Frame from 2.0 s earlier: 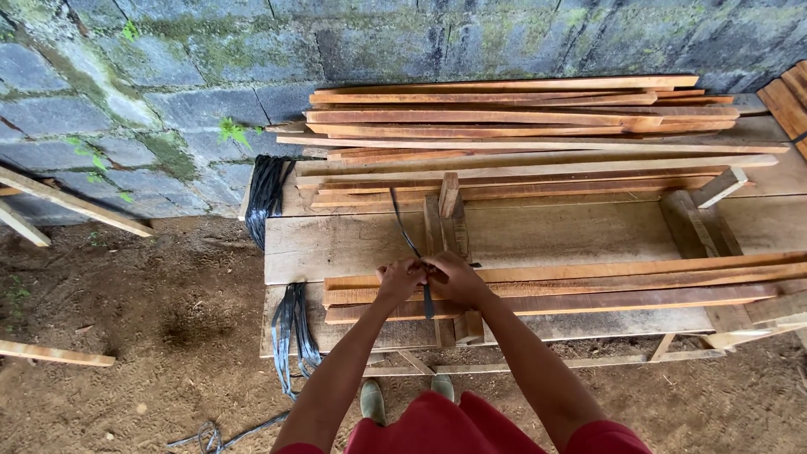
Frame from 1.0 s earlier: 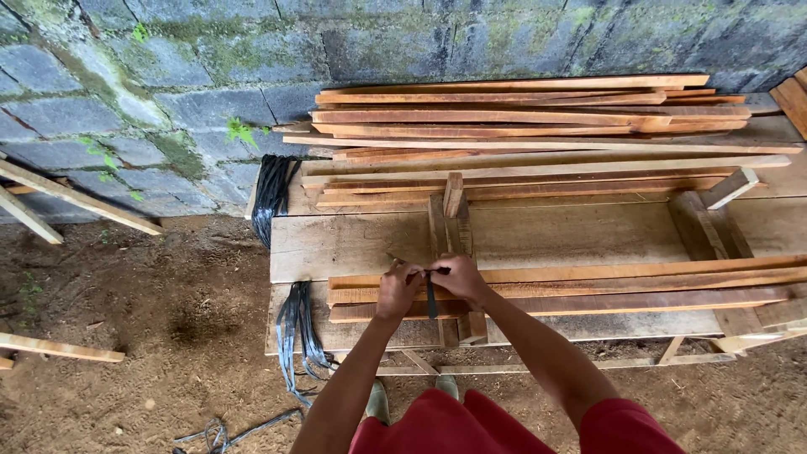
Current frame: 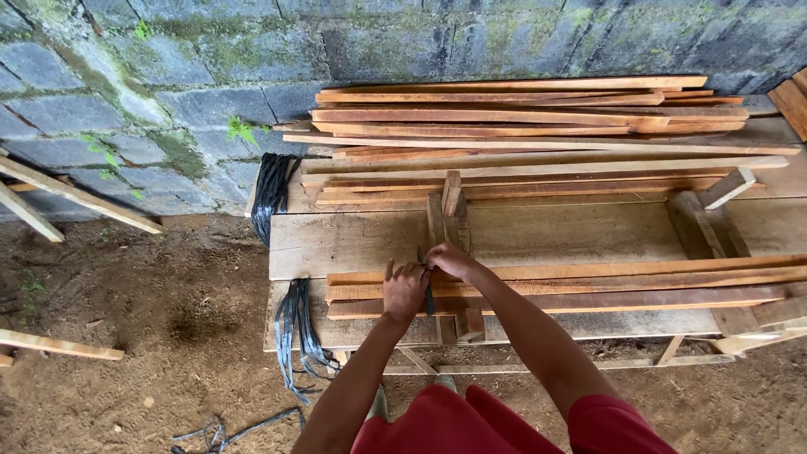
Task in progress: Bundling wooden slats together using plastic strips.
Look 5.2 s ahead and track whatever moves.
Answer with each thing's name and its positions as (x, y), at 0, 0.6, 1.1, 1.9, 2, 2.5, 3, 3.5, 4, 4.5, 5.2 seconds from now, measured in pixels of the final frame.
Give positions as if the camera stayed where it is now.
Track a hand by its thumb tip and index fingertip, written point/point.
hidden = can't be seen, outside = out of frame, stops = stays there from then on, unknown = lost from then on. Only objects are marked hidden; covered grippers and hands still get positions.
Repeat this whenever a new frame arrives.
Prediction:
bundle of wooden slats: (598, 284) (598, 284) (598, 284) (594, 282) (593, 280) (596, 280) (595, 280) (581, 273) (584, 279) stops
black plastic strip: (427, 274) (420, 258) (425, 265) (423, 267) stops
left hand: (427, 274)/(423, 273) (424, 267)/(419, 271) (426, 278)/(422, 282) (407, 265)/(396, 269) (405, 264)/(395, 270) (403, 272)/(395, 258) (408, 286)/(396, 260) (404, 304)/(397, 269) (304, 290)/(304, 287) (277, 305)/(270, 309) (250, 296)/(262, 297)
right hand: (425, 263)/(426, 271) (414, 251)/(424, 258) (421, 243)/(425, 245) (440, 243)/(449, 247) (447, 255)/(462, 261) (459, 255)/(472, 264) (461, 271)/(470, 248) (462, 260)/(470, 238) (462, 263)/(471, 242) stops

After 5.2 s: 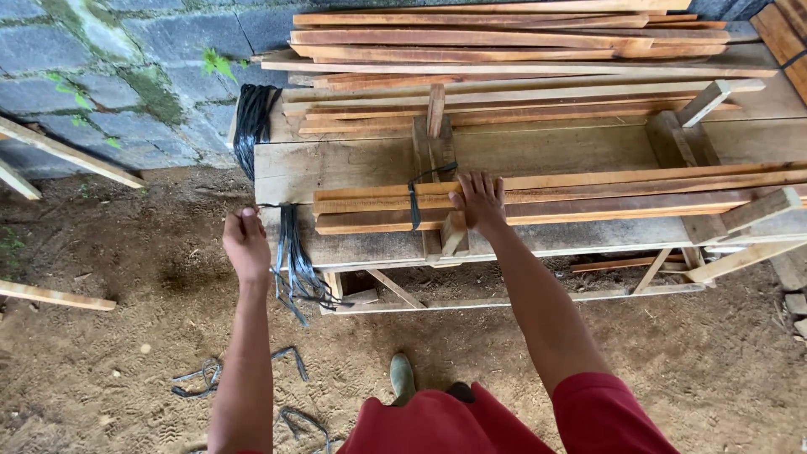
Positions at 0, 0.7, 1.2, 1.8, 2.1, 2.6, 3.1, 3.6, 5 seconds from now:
bundle of wooden slats: (567, 201) (567, 201) (567, 201) (567, 201) (567, 201) (555, 197) (578, 192) (602, 193) (602, 193)
black plastic strip: (262, 207) (417, 181) (562, 188) (573, 172) (702, 132) (639, 158) (626, 161) (618, 180) (663, 207)
left hand: (245, 212)/(257, 213) (422, 190)/(423, 183) (570, 245)/(560, 236) (561, 167)/(575, 177) (579, 166)/(574, 160) (613, 179)/(598, 179) (609, 180)/(599, 178) (624, 255)/(624, 251) (631, 239)/(637, 236)
right hand: (453, 193)/(460, 177) (484, 196)/(466, 200) (567, 193)/(555, 196) (627, 177)/(611, 173) (708, 137)/(699, 128) (645, 155)/(631, 153) (631, 164)/(619, 159) (627, 176)/(620, 185) (638, 157)/(630, 161)

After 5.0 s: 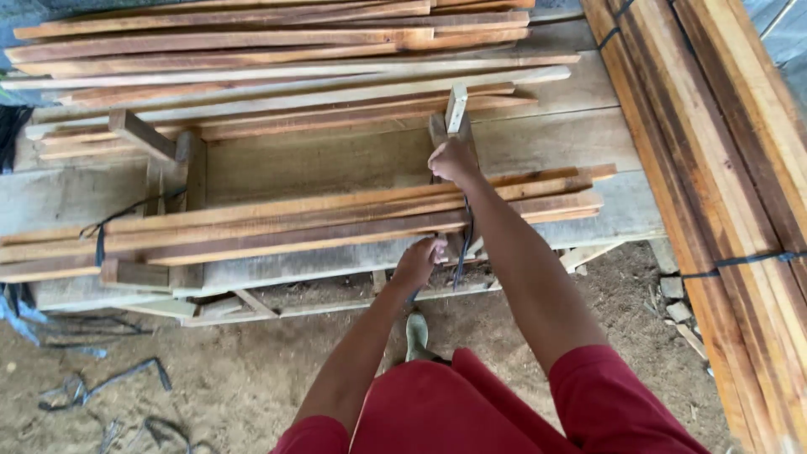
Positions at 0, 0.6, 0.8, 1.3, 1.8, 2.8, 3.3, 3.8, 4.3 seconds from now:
black plastic strip: (465, 212) (445, 206) (447, 217) (450, 218) (441, 182) (439, 172) (431, 182) (431, 177) (426, 174)
left hand: (434, 248)/(445, 244) (438, 260)/(446, 255) (442, 268)/(452, 263) (437, 255)/(447, 238) (435, 164)/(443, 170) (442, 146)/(437, 146) (428, 159)/(434, 171) (433, 149)/(438, 160) (426, 159)/(431, 162)
right hand: (435, 160)/(432, 164) (446, 227)/(441, 225) (450, 242)/(440, 240) (464, 221)/(441, 213) (457, 153)/(452, 158) (440, 140)/(444, 153) (449, 156)/(443, 160) (450, 157)/(431, 148) (447, 157)/(436, 151)

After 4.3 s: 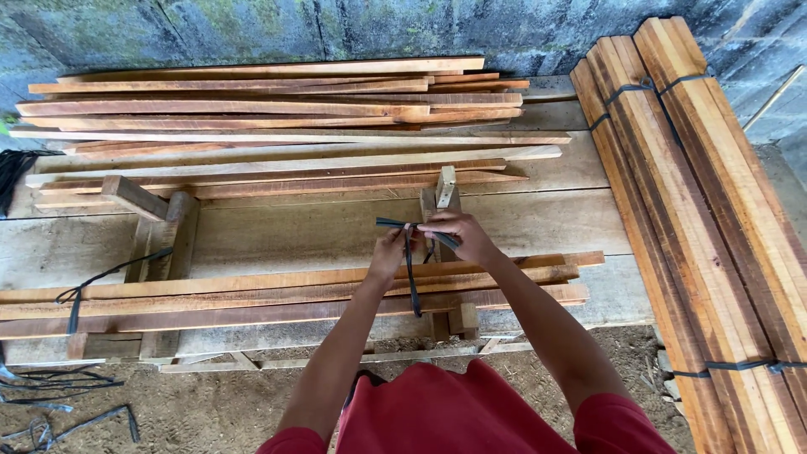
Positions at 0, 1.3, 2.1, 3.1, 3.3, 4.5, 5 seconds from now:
black plastic strip: (409, 246) (428, 256) (419, 260) stops
left hand: (409, 229)/(416, 230) (416, 263)/(422, 284) (410, 280)/(399, 284) (412, 249)/(409, 267) (409, 250)/(408, 273) (398, 242)/(410, 258) (411, 260)/(410, 273)
right hand: (428, 233)/(418, 227) (435, 191)/(430, 202) (386, 210)/(405, 212) (419, 210)/(415, 216) (401, 213)/(415, 215) (413, 214)/(409, 230) (418, 222)/(415, 231)

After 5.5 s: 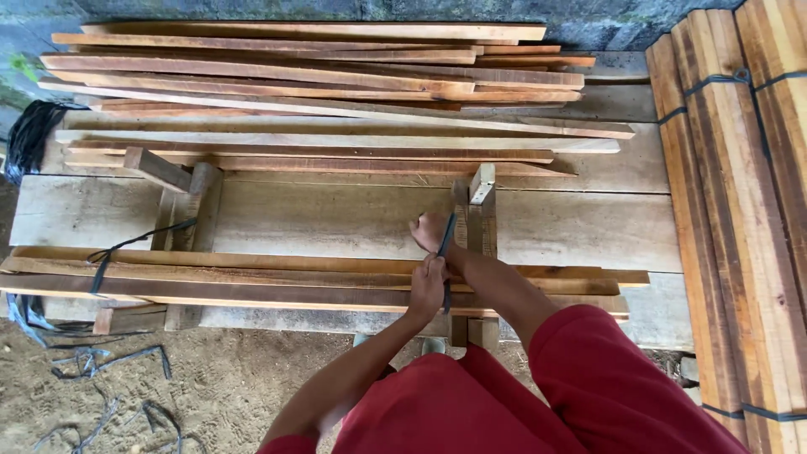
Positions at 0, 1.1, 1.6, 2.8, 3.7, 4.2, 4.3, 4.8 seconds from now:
black plastic strip: (444, 255) (447, 257) (456, 273) (462, 271) (462, 269) (462, 275) stops
left hand: (441, 255)/(440, 279) (439, 255)/(442, 277) (440, 236)/(439, 246) (453, 257)/(458, 261) (459, 266)/(458, 264) stops
right hand: (413, 226)/(426, 231) (417, 215)/(429, 227) (484, 244)/(477, 260) (488, 267)/(474, 267) (461, 259)/(464, 238) (461, 267)/(458, 256) (462, 267)/(460, 257) (463, 270)/(462, 269)

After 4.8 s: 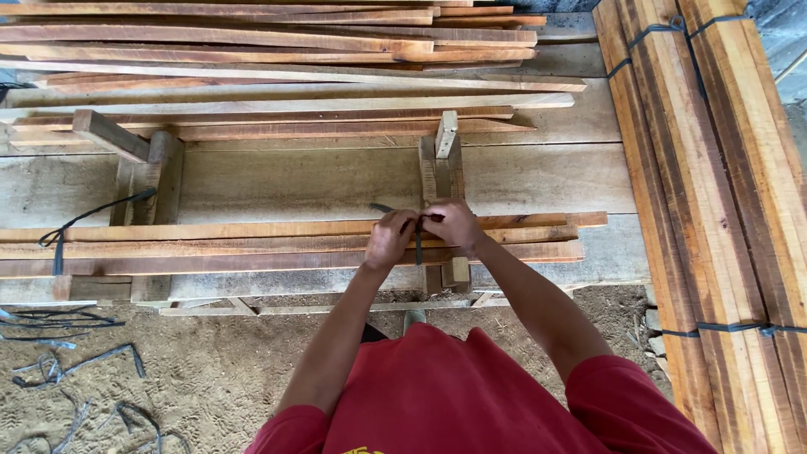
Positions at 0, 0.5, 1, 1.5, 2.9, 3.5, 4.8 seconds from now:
bundle of wooden slats: (286, 247) (286, 247) (286, 247) (286, 247) (286, 247) (303, 244) (297, 245)
left hand: (415, 221)/(419, 216) (412, 222)/(418, 216) (424, 224)/(417, 217) (419, 220)/(413, 222) (377, 224)/(383, 219) (303, 220)/(300, 219) (270, 275)/(247, 216)
right hand: (421, 218)/(420, 217) (422, 209)/(425, 222) (426, 208)/(420, 217) (419, 197)/(420, 201) (394, 195)/(409, 200) (303, 222)/(315, 218) (382, 243)/(400, 212)

